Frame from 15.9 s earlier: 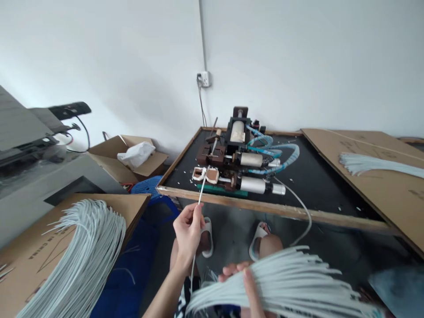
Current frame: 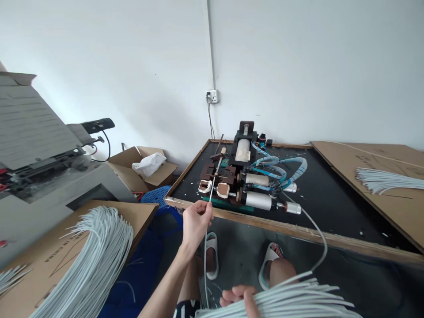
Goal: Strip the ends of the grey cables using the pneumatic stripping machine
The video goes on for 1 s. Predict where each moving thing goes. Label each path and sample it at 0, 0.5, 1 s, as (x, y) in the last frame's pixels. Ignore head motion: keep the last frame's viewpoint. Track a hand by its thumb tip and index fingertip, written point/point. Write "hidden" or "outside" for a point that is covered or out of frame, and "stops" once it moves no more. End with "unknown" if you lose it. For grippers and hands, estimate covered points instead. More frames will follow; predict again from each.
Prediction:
single grey cable: (209, 210) (207, 213) (231, 250)
left hand: (213, 203)/(212, 213) (210, 203)/(212, 206) (230, 247)/(237, 243)

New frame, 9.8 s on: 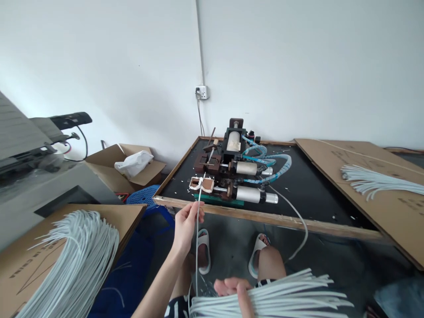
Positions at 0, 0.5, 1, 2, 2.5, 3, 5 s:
bundle of grey cables: hidden hidden (254, 296) hidden hidden (265, 294) (293, 273)
single grey cable: (198, 216) (194, 228) (245, 266) hidden hidden hidden hidden
left hand: (200, 199)/(204, 204) (200, 226)/(203, 225) (245, 274)/(249, 285) (201, 201)/(203, 206) (202, 200)/(204, 205) (202, 207)/(203, 204) (205, 202)/(206, 214)

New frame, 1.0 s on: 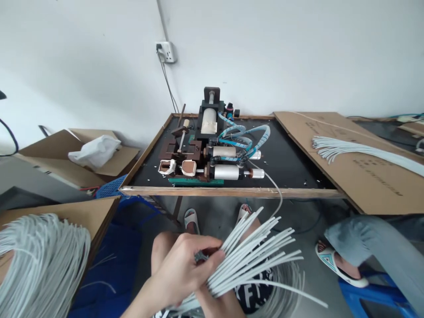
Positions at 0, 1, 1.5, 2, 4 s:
bundle of grey cables: (235, 267) hidden hidden (245, 264) (269, 240)
left hand: (225, 254)/(228, 263) (176, 189)/(179, 193) (176, 187)/(180, 192) (176, 195)/(179, 192) (179, 190)/(182, 201)

